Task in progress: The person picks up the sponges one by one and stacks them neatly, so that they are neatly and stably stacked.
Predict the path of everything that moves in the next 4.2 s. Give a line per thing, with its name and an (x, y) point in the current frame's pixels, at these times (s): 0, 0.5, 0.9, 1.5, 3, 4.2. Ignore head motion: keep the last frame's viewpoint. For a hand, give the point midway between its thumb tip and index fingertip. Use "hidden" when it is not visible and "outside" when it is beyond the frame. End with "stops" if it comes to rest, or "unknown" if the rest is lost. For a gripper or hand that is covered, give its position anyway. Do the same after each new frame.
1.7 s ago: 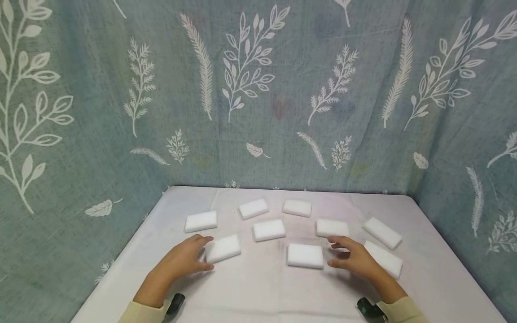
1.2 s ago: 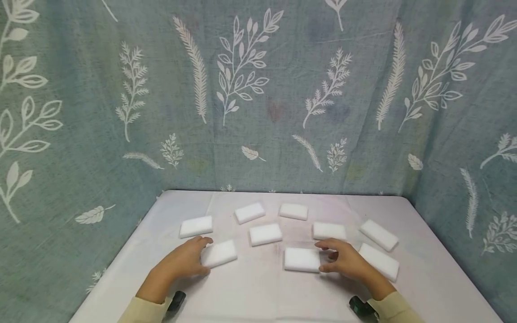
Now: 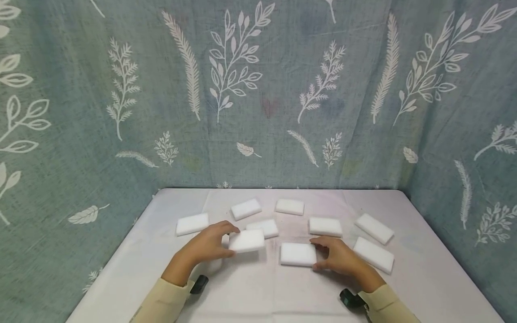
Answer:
white rectangular sponge: (246, 241) (260, 241) (270, 248) (280, 251) (290, 253) (290, 252)
white rectangular sponge: (298, 254) (296, 254) (291, 257) (290, 263) stops
left hand: (229, 242) (241, 243) (252, 249) (261, 251) (271, 252) (272, 252)

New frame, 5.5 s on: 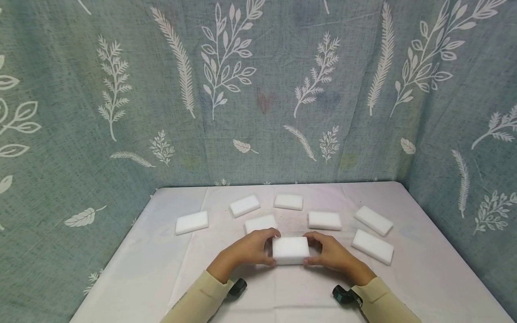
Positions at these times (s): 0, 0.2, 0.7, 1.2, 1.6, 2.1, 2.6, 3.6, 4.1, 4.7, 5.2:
white rectangular sponge: (261, 223) (261, 223) (261, 223) (261, 223) (261, 223) (261, 223) (261, 226) (268, 227) (274, 233) (284, 242) (289, 244)
left hand: (268, 250) (268, 250) (269, 251) (269, 251) (265, 248) (252, 228) (244, 227) (249, 228) (255, 235) (265, 243) (269, 245)

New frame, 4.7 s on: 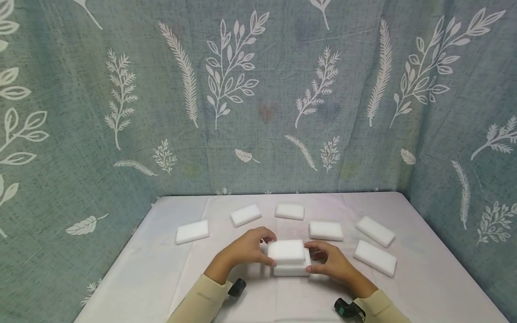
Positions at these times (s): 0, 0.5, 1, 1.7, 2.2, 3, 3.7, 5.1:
left hand: (267, 252) (271, 254) (273, 254) (273, 256) (273, 256) (271, 258) (258, 251) (181, 228)

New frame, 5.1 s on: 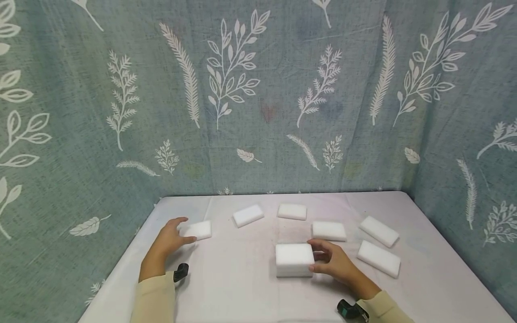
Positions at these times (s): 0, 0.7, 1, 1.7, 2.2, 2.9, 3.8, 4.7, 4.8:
white rectangular sponge: (196, 231) (195, 231) (196, 230) (211, 220) (230, 226) (248, 230) (272, 243) (289, 247) (290, 247)
left hand: (183, 228) (182, 231) (184, 229) (199, 222) (217, 227) (234, 234) (258, 246) (275, 248) (276, 248)

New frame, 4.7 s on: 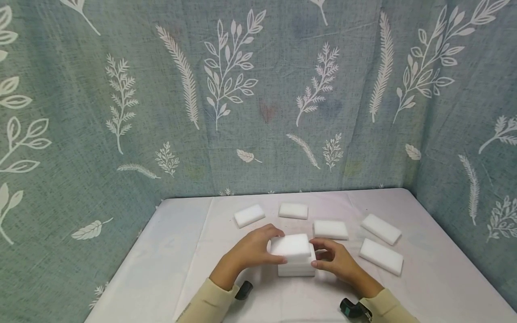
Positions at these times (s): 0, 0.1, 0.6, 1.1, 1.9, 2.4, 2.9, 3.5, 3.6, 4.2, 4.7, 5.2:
left hand: (276, 248) (277, 247) (282, 248) (282, 249) (282, 251) (280, 250) (260, 228) (248, 216) (246, 214) (242, 211) (239, 215) (243, 216)

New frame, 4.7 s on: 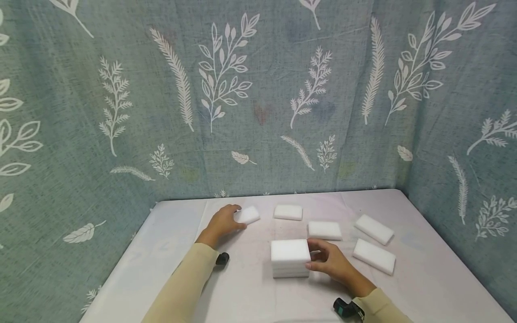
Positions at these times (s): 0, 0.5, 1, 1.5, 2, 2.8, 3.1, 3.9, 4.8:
white rectangular sponge: (246, 216) (251, 216) (260, 221) (263, 228) (273, 231) (289, 243) stops
left hand: (234, 216) (238, 217) (249, 222) (253, 230) (261, 232) (277, 243) (277, 247) (277, 248) (270, 223)

